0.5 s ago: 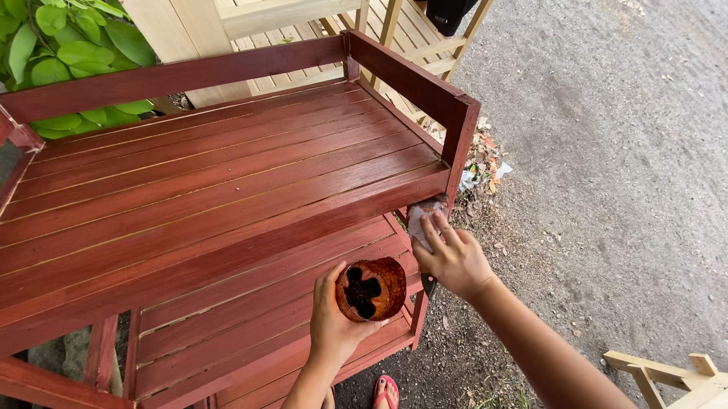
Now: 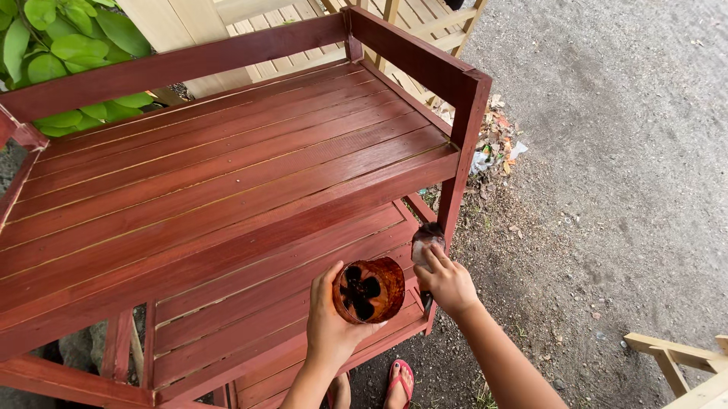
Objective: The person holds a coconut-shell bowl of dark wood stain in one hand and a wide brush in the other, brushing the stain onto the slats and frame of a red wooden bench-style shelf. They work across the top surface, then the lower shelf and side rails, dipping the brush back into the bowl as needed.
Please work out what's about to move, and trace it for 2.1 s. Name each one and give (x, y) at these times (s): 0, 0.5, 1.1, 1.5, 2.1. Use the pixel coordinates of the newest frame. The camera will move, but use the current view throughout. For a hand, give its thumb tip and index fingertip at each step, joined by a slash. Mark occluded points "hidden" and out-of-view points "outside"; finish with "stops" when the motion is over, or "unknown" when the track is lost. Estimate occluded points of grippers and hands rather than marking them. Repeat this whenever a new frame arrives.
stained white applicator pad: (427, 243) (435, 231) (434, 232) (435, 255) (426, 267)
right hand: (422, 276)/(419, 266) (435, 267)/(427, 251) (436, 258)/(423, 244) (430, 278)/(422, 264) (422, 286)/(417, 271)

